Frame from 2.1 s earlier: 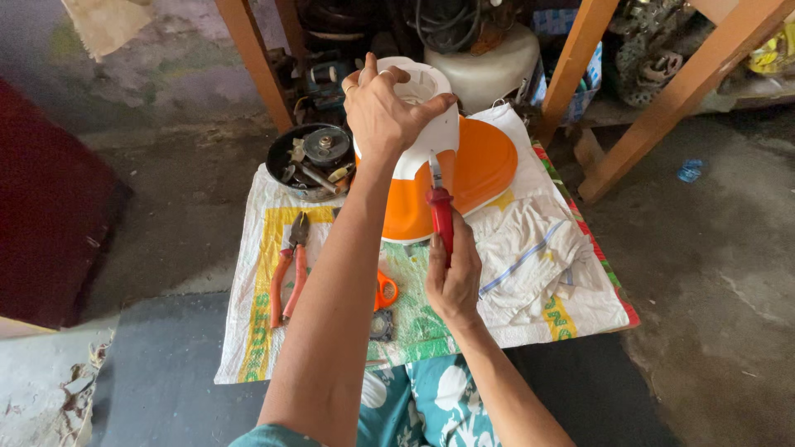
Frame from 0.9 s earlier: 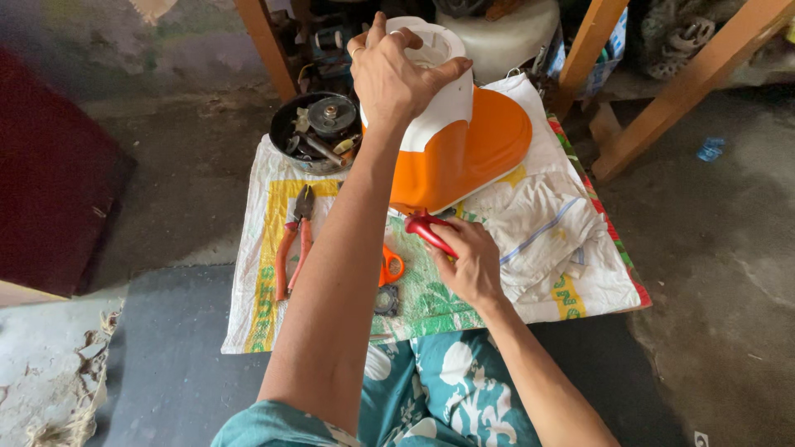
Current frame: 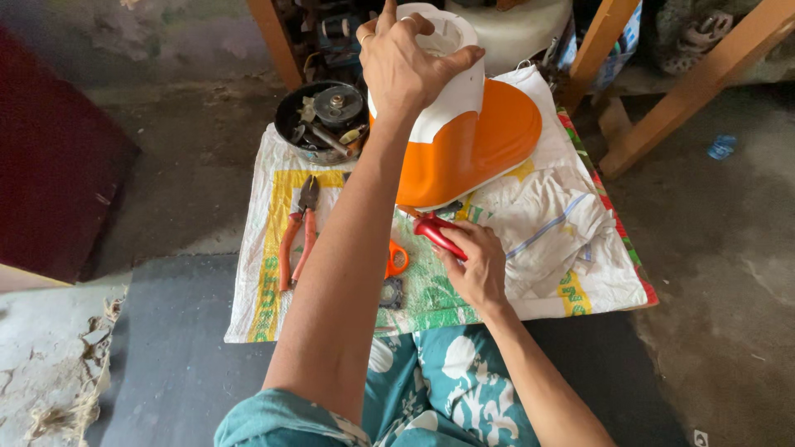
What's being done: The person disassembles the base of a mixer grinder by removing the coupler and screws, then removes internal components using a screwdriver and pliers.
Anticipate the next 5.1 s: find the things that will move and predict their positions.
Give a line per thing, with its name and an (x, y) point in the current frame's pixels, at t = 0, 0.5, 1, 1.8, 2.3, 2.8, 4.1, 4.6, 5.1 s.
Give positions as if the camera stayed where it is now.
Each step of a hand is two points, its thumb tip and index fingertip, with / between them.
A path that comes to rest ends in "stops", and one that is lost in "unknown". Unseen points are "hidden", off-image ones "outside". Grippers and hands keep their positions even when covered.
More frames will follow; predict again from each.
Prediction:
red-handled cutting pliers: (434, 230) (501, 238) (553, 227) stops
yellow screwdriver: hidden (449, 240) (449, 240) (449, 240) (449, 240) (468, 231) (510, 226) (463, 153) (424, 148)
orange-handled scissors: (395, 256) (395, 256) (395, 256) (395, 256) (412, 253) (409, 263) stops
left hand: (473, 59)/(425, 33) (452, 53)/(420, 22) (355, 207)/(337, 197) (405, 228)/(372, 203) (404, 229)/(374, 224) (413, 160)/(372, 132) (464, 56)/(392, 18) (452, 53)/(391, 21) (414, 17)/(399, 19)
right hand: (439, 249)/(444, 228) (509, 247)/(516, 225) (425, 246)/(440, 233) (429, 245)/(441, 232) (431, 240)/(441, 231) (445, 243)/(459, 214) (506, 246)/(512, 225) (463, 210)/(464, 181) (421, 212)/(420, 175)

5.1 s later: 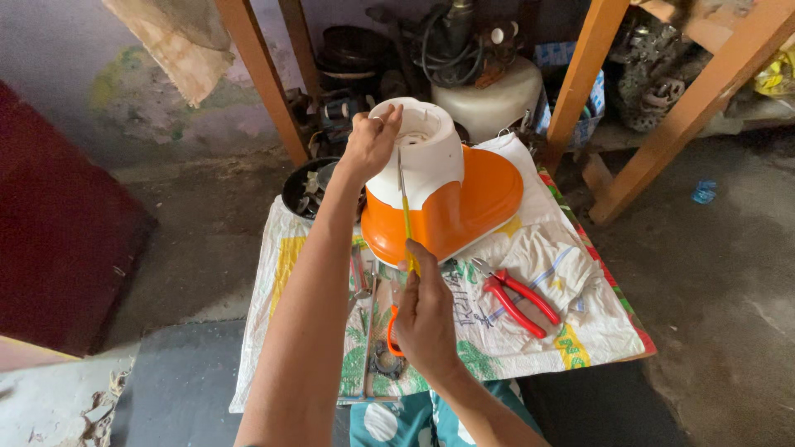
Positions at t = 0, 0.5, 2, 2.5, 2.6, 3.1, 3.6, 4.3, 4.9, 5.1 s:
orange and white mixer grinder base: (431, 187) (431, 186) (436, 185) (438, 202) (441, 202) (438, 197) (435, 198) stops
yellow screwdriver: (407, 223) (404, 234) (445, 318) stops
left hand: (400, 111)/(388, 111) (392, 116)/(389, 110) (453, 153)/(426, 148) (454, 172)/(423, 159) (458, 165)/(425, 137) (453, 258)/(364, 223) (426, 285)/(364, 238) (405, 280)/(364, 242) (409, 281)/(366, 242) (424, 277)/(367, 238)
right hand: (412, 275)/(410, 242) (411, 301)/(405, 266) (466, 256)/(483, 235) (471, 251)/(487, 235) (472, 251)/(487, 236) (470, 251)/(483, 235) (440, 261)/(469, 225) (471, 281)/(486, 261) (435, 309)/(451, 285) (427, 314)/(443, 279)

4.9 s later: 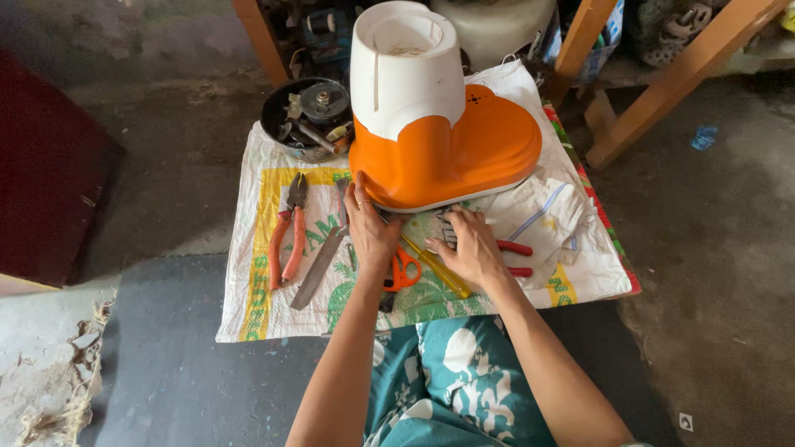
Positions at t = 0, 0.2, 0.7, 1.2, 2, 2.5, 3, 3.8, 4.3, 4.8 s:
yellow screwdriver: (435, 264) (435, 264) (435, 264) (435, 264) (408, 270) (395, 263) (378, 268) stops
orange-handled scissors: (401, 267) (401, 267) (401, 267) (401, 267) (401, 267) (401, 267) (401, 267) (318, 265) (302, 261) (301, 260)
black square plate with hole: hidden hidden (437, 212) (437, 212) (406, 225) (385, 233) (380, 237) (394, 230) (389, 242) (396, 255)
flat metal file: (319, 267) (319, 267) (319, 267) (319, 267) (319, 267) (319, 267) (319, 267) (319, 267) (299, 293) (300, 295)
left hand: (401, 215)/(357, 171) (418, 211)/(359, 167) (457, 120)/(359, 47) (448, 77)/outside (450, 99)/(393, 32) (445, 106)/(390, 38) (366, 234)/(362, 216) (350, 221)/(340, 207) (328, 212)/(320, 203) (353, 209)/(352, 191)
right hand: (428, 244)/(445, 219) (419, 249)/(438, 213) (415, 250)/(432, 220) (412, 253)/(422, 217) (388, 275)/(393, 246) (371, 274)/(379, 238) (396, 267)/(383, 246) (401, 241)/(403, 235) (398, 242)/(400, 240) (392, 250)/(399, 240)

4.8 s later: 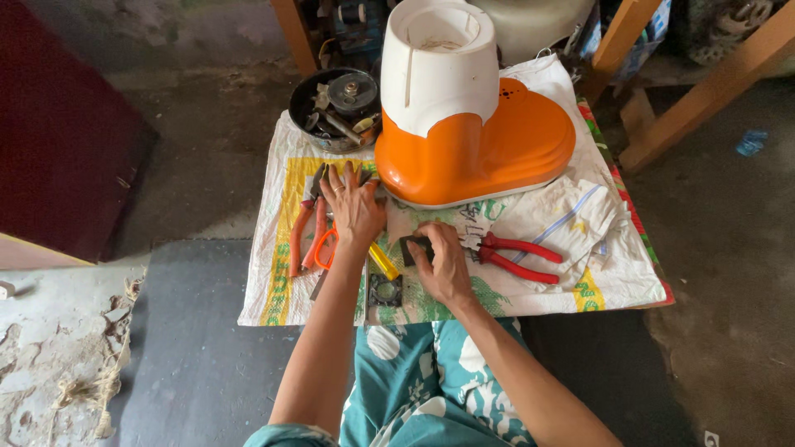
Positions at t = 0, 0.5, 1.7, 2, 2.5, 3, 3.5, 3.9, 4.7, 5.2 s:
yellow screwdriver: (379, 256) (379, 256) (379, 256) (374, 242) (385, 201) (388, 217) (392, 212) (384, 214) (386, 215) (393, 202)
metal T-handle socket wrench: (365, 286) (365, 286) (364, 274) (374, 260) (388, 227) (389, 230) (394, 225) (390, 226) stops
left hand: (373, 201)/(373, 183) (369, 195)/(368, 187) (369, 185)/(361, 183) (363, 179)/(355, 183) (344, 175)/(340, 182) (364, 188)/(355, 190) (359, 192)/(353, 193) (367, 195)/(364, 192) (386, 200)/(370, 205) (438, 22)/(429, 14)
right hand: (411, 244)/(419, 235) (411, 249)/(418, 234) (361, 331)/(362, 303) (371, 309)/(376, 302) (400, 265)/(397, 255) (418, 281)/(408, 272) (418, 276)/(406, 264) (395, 277)/(406, 254) (418, 85)/(454, 28) (413, 92)/(442, 44)

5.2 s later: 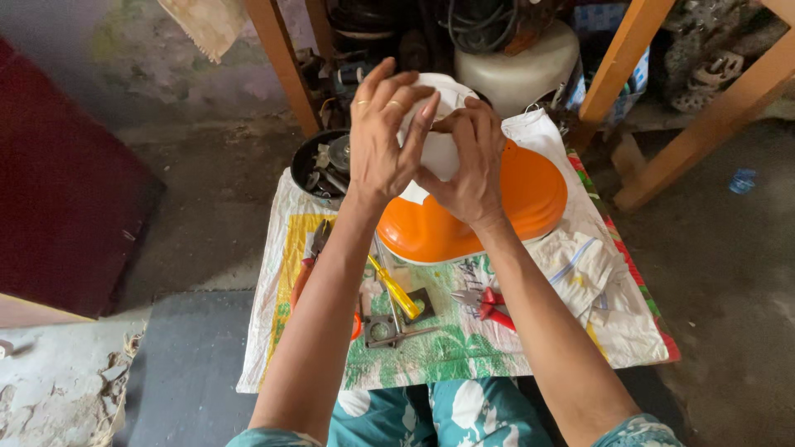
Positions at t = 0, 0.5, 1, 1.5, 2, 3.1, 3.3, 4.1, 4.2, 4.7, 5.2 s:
left hand: (429, 105)/(421, 96) (426, 94)/(412, 126) (417, 93)/(416, 115) (418, 94)/(415, 117) (414, 101)/(412, 115) (434, 93)/(443, 84) (427, 92)/(438, 82) (435, 116)/(444, 103) stops
right hand: (407, 164)/(434, 122) (419, 184)/(438, 122) (444, 155)/(439, 121) (453, 125)/(442, 122) (434, 143)/(445, 126) (472, 166)/(461, 167) (490, 190)/(472, 186) (467, 186)/(465, 155) (456, 188)/(457, 162) (456, 200)/(437, 177) (459, 201)/(435, 184)

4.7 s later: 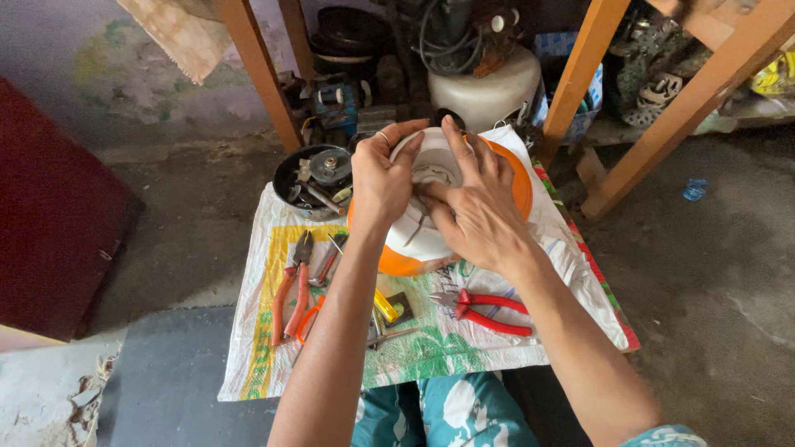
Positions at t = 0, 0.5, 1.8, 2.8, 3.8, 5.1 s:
orange and white mixer grinder base: (435, 201) (433, 200) (433, 194) (437, 197) (437, 198) (452, 201)
dark round metal cup: (329, 166) (329, 166) (329, 166) (329, 166) (329, 163) (360, 113)
left hand: (417, 138)/(420, 126) (417, 137)/(422, 125) (381, 160)/(378, 146) (385, 166)/(384, 144) (353, 182)/(326, 153) (347, 93)/(345, 91)
right hand: (438, 209)/(420, 189) (440, 209)/(419, 195) (403, 214)/(440, 194) (407, 235)/(431, 183) (408, 233)/(446, 220) (411, 227)/(450, 215)

